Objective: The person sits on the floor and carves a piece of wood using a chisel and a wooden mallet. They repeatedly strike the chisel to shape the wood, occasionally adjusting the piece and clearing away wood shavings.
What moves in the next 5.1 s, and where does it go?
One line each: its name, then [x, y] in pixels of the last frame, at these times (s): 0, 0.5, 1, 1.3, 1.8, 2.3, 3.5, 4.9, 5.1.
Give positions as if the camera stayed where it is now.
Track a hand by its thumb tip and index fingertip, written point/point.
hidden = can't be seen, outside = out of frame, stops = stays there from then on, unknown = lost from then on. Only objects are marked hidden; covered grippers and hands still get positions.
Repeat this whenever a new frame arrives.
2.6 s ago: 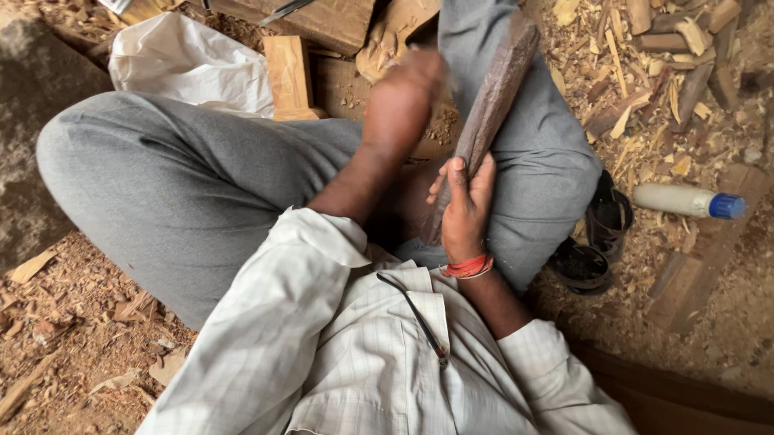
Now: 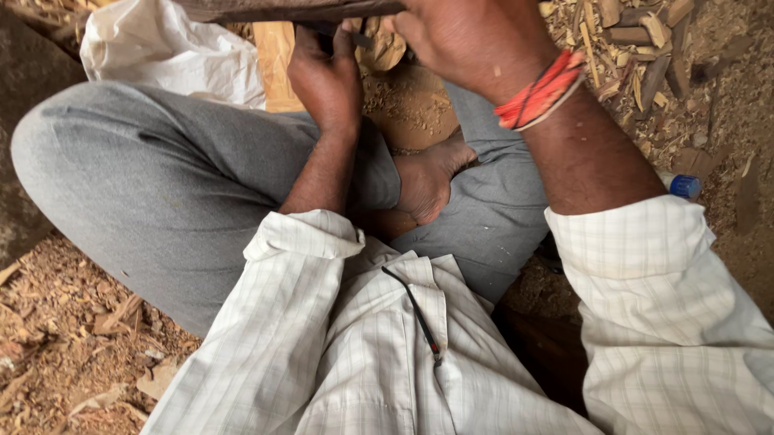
dark wooden mallet stick: [327, 8] [405, 38] [472, 63] [509, 77] [530, 150] [515, 139] outside hidden [467, 22]
wide flat steel chisel: [339, 34] [329, 34] [348, 57] outside outside outside stops
thin steel chisel: hidden hidden hidden outside outside outside [364, 25] [398, 14] [397, 14]
left hand: [343, 32]/[331, 23] [339, 33]/[333, 26] [361, 49]/[346, 63] outside outside outside [349, 43]/[333, 34] [368, 30]/[359, 24] [369, 32]/[361, 19]

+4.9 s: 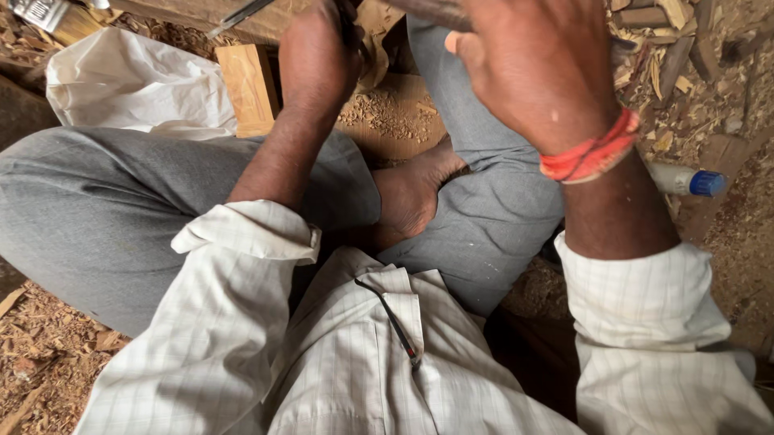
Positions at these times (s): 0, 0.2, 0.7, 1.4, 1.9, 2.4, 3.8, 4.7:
dark wooden mallet stick: hidden [432, 20] [478, 38] [467, 45] [471, 58] [482, 71] [597, 212] [591, 212]
thin steel chisel: [348, 22] [349, 21] [361, 25] hidden hidden hidden [349, 106] hidden
carved light wood piece: [373, 48] [373, 48] [373, 48] [373, 48] [373, 48] [373, 48] [373, 48] [398, 119]
left hand: [351, 26]/[340, 21] [353, 28]/[343, 16] [365, 29]/[356, 16] [369, 26]/[362, 15] [375, 33]/[369, 19] [381, 39]/[379, 21] [315, 68]/[324, 58] [505, 133]/[502, 105]

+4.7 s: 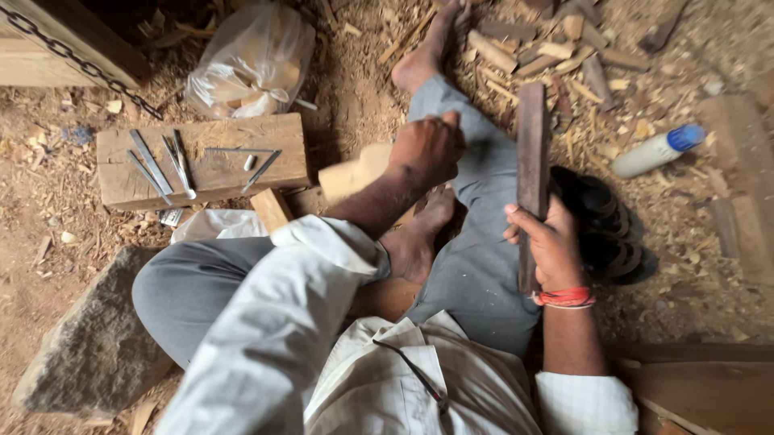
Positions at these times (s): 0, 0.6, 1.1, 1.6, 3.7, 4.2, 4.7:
dark wooden mallet stick: [532, 184] [532, 190] [538, 180] [559, 186] hidden hidden [417, 147]
thin steel chisel: hidden hidden hidden [321, 140] hidden hidden [372, 158]
carved light wood piece: [360, 173] [330, 189] [400, 185] [375, 174] stops
left hand: [452, 156]/[438, 137] [387, 176]/[376, 168] [405, 182]/[380, 164] [331, 132]/[349, 147] [366, 156]/[364, 156] [367, 157]/[360, 158] [375, 165]/[361, 157]
right hand: [509, 209]/[518, 199] [513, 209]/[519, 200] [515, 205]/[522, 195] [531, 203]/[539, 201] unknown

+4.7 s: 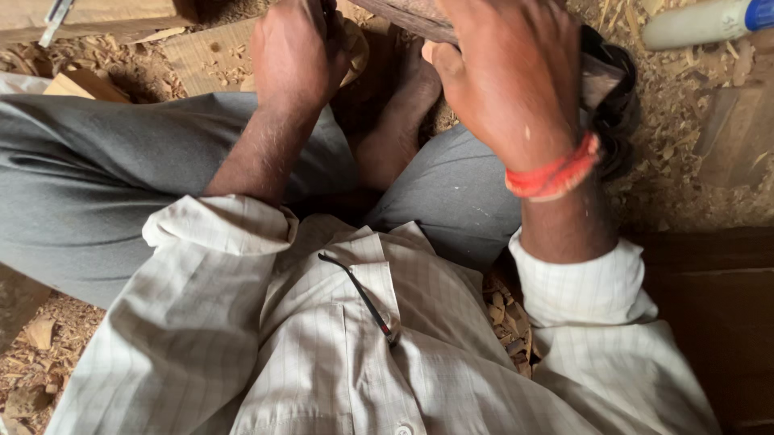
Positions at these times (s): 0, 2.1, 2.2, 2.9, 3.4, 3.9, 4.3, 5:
dark wooden mallet stick: [417, 18] [471, 54] [479, 53] [416, 62] [407, 60] [408, 76] [529, 106] [553, 81]
thin steel chisel: [329, 14] hidden hidden hidden hidden hidden hidden outside
left hand: [335, 28]/[312, 13] [356, 28]/[347, 29] [360, 34]/[341, 38] [360, 56]/[337, 45] [362, 70]/[347, 59] [362, 80]/[347, 67] [311, 56]/[286, 3] outside
right hand: [426, 40]/outside [464, 73]/[478, 39] [452, 60]/[461, 28] [444, 107]/[451, 26] [444, 111]/[452, 39] [441, 134]/[460, 69] [515, 116]/[520, 80] [543, 108]/[534, 89]

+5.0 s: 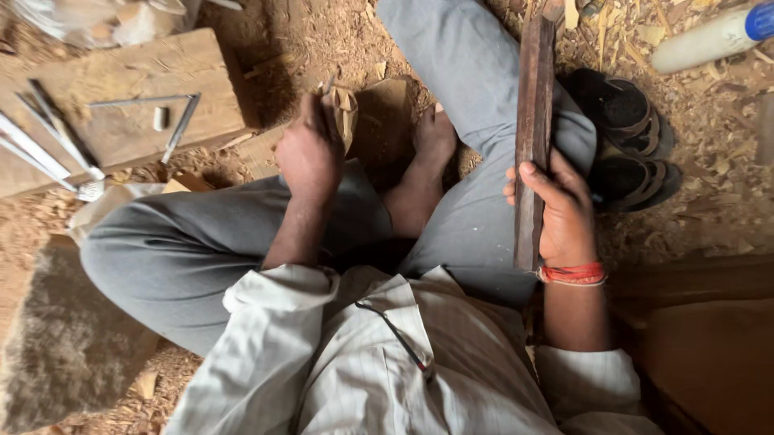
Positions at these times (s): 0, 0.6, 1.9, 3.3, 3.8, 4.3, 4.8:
dark wooden mallet stick: [533, 143] [528, 133] [514, 150] [475, 107] [448, 107] [492, 127] [490, 162]
thin steel chisel: [329, 87] [415, 126] [397, 122] [401, 106] [350, 77] [298, 48] [311, 173]
left hand: [332, 105]/[323, 111] [454, 113]/[447, 119] [444, 110]/[438, 120] [422, 91]/[424, 109] [418, 84]/[412, 105] [272, 38]/[306, 76] [380, 152]/[315, 98]
right hand: [527, 167]/[520, 150] [522, 160]/[514, 147] [473, 184]/[525, 148] [443, 181]/[507, 130] [430, 184]/[477, 123] [468, 183]/[514, 124] [466, 180]/[489, 133]

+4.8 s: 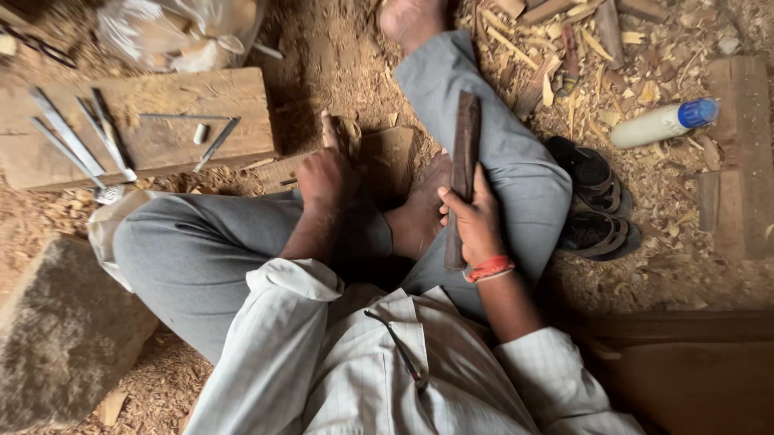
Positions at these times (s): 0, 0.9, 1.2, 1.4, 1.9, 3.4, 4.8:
dark wooden mallet stick: [462, 179] [462, 181] [473, 162] [477, 140] [446, 124] [468, 153] [357, 224]
thin steel chisel: [302, 179] [336, 149] [388, 127] [385, 117] [385, 118] [314, 127] [338, 171]
left hand: [367, 168]/[315, 114] [355, 150]/[327, 137] [426, 116]/[419, 122] [421, 96]/[414, 107] [415, 99]/[411, 106] [310, 114]/[310, 113] [329, 182]/[335, 176]
right hand: [440, 192]/[462, 155] [443, 196]/[462, 156] [453, 176]/[471, 143] [460, 164]/[487, 126] [425, 166]/[462, 119] [447, 178]/[486, 143] [399, 214]/[380, 182]

